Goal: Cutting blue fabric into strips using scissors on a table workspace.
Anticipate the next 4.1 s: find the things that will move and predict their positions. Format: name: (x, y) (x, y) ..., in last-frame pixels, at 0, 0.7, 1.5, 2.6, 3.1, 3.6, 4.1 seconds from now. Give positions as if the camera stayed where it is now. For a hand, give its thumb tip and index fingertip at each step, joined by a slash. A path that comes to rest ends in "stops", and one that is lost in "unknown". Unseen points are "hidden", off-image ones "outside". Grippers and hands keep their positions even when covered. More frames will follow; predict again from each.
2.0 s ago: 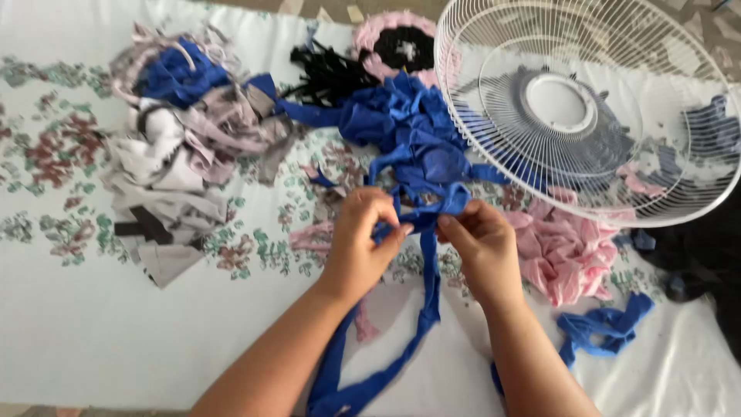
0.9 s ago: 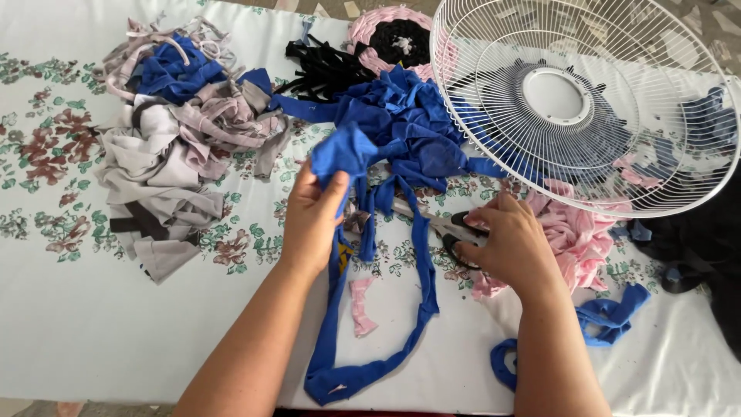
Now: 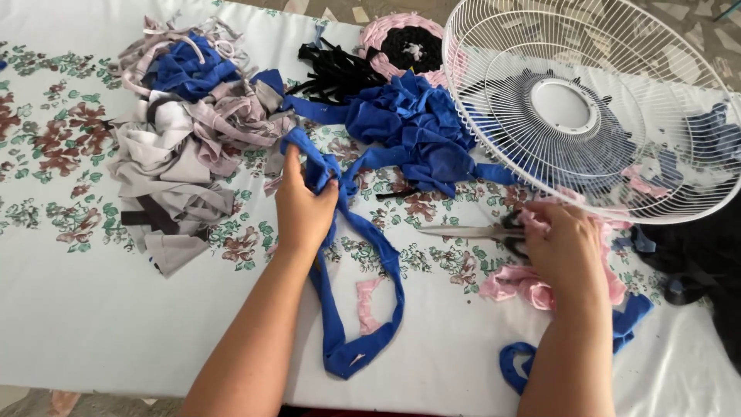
black-handled scissors: (489, 233) (420, 223) (449, 244) (495, 185) (437, 202) (408, 227) (395, 231)
long narrow blue fabric strip: (391, 266) (389, 270) (380, 262) (401, 292) (399, 275) stops
left hand: (330, 185)/(299, 144) (344, 185)/(306, 135) (322, 159)/(269, 125) (431, 225)/(430, 227) (397, 195)/(393, 176) (374, 181)/(357, 165) (372, 178)/(358, 167)
right hand: (530, 222)/(530, 210) (470, 227)/(463, 211) (474, 270)/(482, 251) (450, 222)/(473, 208) (441, 248)/(424, 221) (412, 262)/(410, 251) (402, 265)/(400, 263)

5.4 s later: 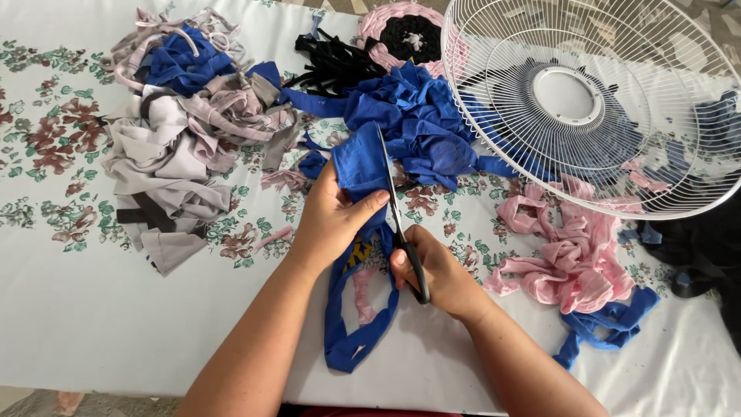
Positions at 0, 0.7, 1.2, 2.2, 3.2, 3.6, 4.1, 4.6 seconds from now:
black-handled scissors: (397, 220) (398, 223) (412, 215) (480, 190) (491, 180) (410, 213) (402, 216) (403, 218)
left hand: (386, 196)/(371, 167) (374, 187)/(363, 165) (388, 204)/(375, 160) (418, 223)/(421, 221) (425, 244)/(426, 229) (374, 180)/(359, 162) (377, 185)/(358, 158) (382, 192)/(364, 159)
right hand: (392, 251)/(395, 257) (394, 254)/(394, 260) (416, 237)/(405, 250) (435, 236)/(444, 218) (442, 216)/(462, 205) (394, 255)/(430, 228) (386, 255)/(417, 237) (394, 257)/(416, 240)

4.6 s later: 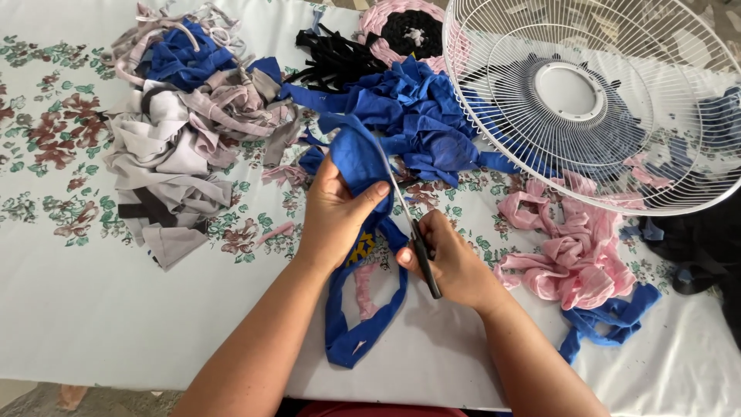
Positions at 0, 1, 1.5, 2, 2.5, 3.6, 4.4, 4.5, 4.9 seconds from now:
black-handled scissors: (406, 215) (481, 214) stops
long narrow blue fabric strip: (401, 269) (400, 267) (407, 262) (406, 258) (395, 255) (380, 236) (406, 244) stops
left hand: (386, 189)/(369, 156) (408, 216)/(414, 177) (425, 223)/(431, 225) (391, 187)/(393, 173) (356, 208)/(366, 195) (367, 191)/(373, 170) (384, 229)/(403, 186) (386, 211)/(408, 180) (374, 193)/(381, 161)
right hand: (398, 254)/(420, 238) (479, 196)/(468, 196) (473, 197)/(470, 200) (445, 236)/(445, 226) (428, 230)/(424, 216) (433, 233)/(427, 217) (456, 215)/(443, 198) (458, 203)/(450, 175) (400, 334)/(394, 332)

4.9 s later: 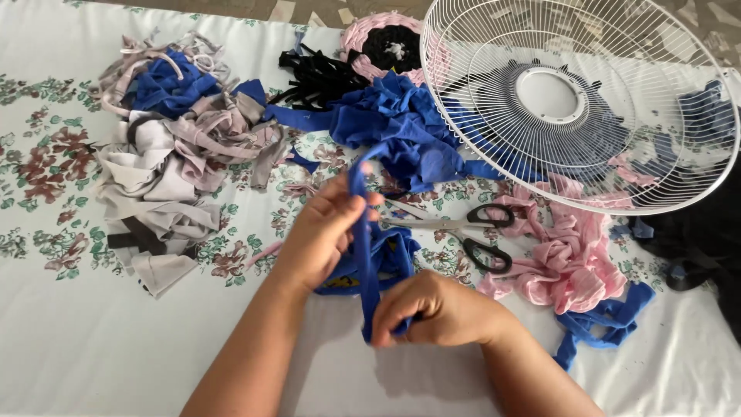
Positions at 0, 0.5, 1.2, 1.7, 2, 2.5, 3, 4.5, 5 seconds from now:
long narrow blue fabric strip: (389, 257) (370, 263) (365, 264) (377, 266) (388, 226) (473, 227) (389, 227) (487, 289) (437, 253)
wide blue fabric strip: (364, 232) (326, 202) (398, 258) (468, 239) (492, 281) (415, 257) (487, 227) (400, 295) (391, 309)
large pile of blue fabric strips: (396, 129) (367, 142) (366, 142) (374, 140) (378, 127) (363, 134) (368, 143) stops
small pink fabric scrap: (334, 304) (334, 304) (334, 304) (421, 237) (391, 363) (386, 358) stops
left hand: (358, 205)/(365, 173) (268, 155)/(208, 118) (341, 190)/(343, 171) (395, 232)/(414, 196) (349, 158)/(341, 88) (428, 179)/(428, 157) (354, 141)/(359, 112) (412, 283)/(426, 231) (374, 262)/(403, 223)
right hand: (389, 344)/(382, 343) (413, 264)/(415, 246) (465, 257)/(450, 221) (484, 260)/(461, 230) (522, 295)/(515, 301) (441, 239)/(458, 205) (556, 285)/(566, 216) (397, 351)/(363, 316) (431, 251)/(407, 234)

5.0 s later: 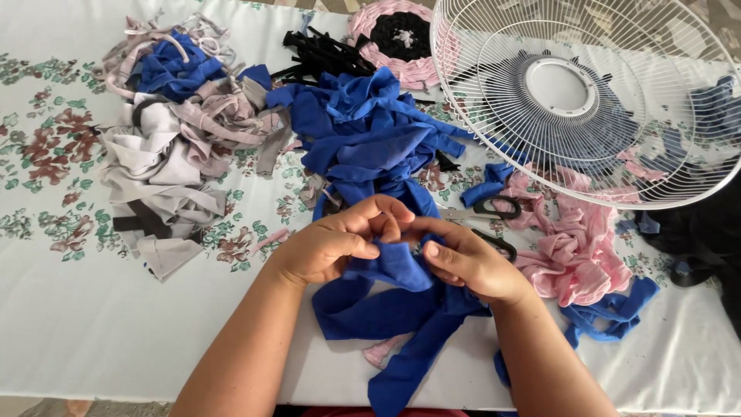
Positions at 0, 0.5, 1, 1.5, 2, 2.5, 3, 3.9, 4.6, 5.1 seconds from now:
black-handled scissors: (465, 215) (465, 215) (465, 215) (465, 215) (465, 215) (465, 215) (465, 215) (465, 215) (467, 216) (458, 229)
long narrow blue fabric strip: (434, 246) (425, 246) (442, 240) (450, 230) (469, 218) (478, 208) (459, 220) (456, 230) (454, 239) (449, 240)
left hand: (371, 254)/(401, 215) (354, 235)/(376, 199) (338, 228)/(355, 190) (427, 256)/(420, 226) (419, 243)/(417, 226) (414, 222)/(419, 219) (418, 235)/(417, 225) (413, 228)/(416, 215) (400, 215)/(402, 208) (385, 201)/(390, 193)
right hand: (428, 244)/(404, 227) (413, 255)/(397, 226) (422, 262)/(415, 251) (435, 243)/(425, 232) (442, 228)/(441, 201) (461, 200)/(451, 194) (424, 229)/(430, 220) (420, 227)/(433, 225) (510, 227)/(506, 208) (485, 242)/(486, 215)

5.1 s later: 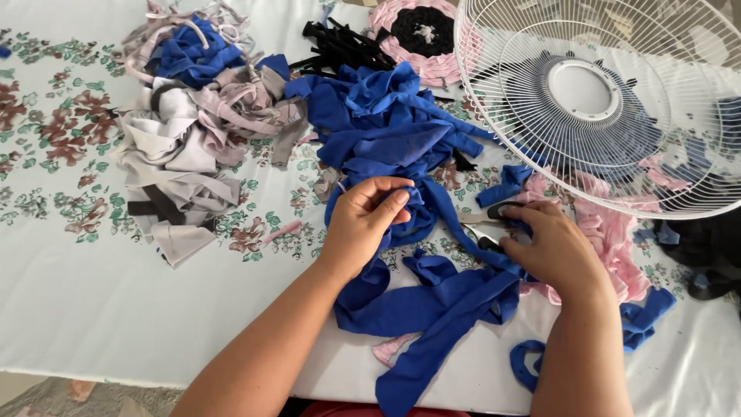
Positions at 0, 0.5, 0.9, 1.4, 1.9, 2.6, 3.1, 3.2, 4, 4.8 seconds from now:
black-handled scissors: (480, 228) (513, 224) (506, 188) (481, 192) (493, 174) (532, 193) (508, 203) (495, 209) (450, 221) (442, 224)
long narrow blue fabric strip: (465, 239) (470, 236) (473, 230) (449, 249) (439, 235) (330, 191) (327, 191) (328, 192) (320, 189) (320, 188)
left hand: (405, 196)/(410, 188) (394, 196)/(400, 175) (368, 175)/(372, 158) (366, 178)/(362, 170) (316, 153)/(309, 157) (436, 223)/(431, 210) (440, 228)/(436, 221) (441, 225)/(435, 221) (408, 199)/(414, 197) (409, 200)/(404, 206)
right hand: (502, 242)/(505, 215) (532, 229)/(530, 208) (545, 206)/(542, 184) (501, 194)/(516, 180) (497, 203)/(511, 175) (459, 227)/(465, 213) (443, 235)/(458, 226) (438, 238)/(452, 229) (429, 268)/(467, 237) (424, 265)/(459, 247)

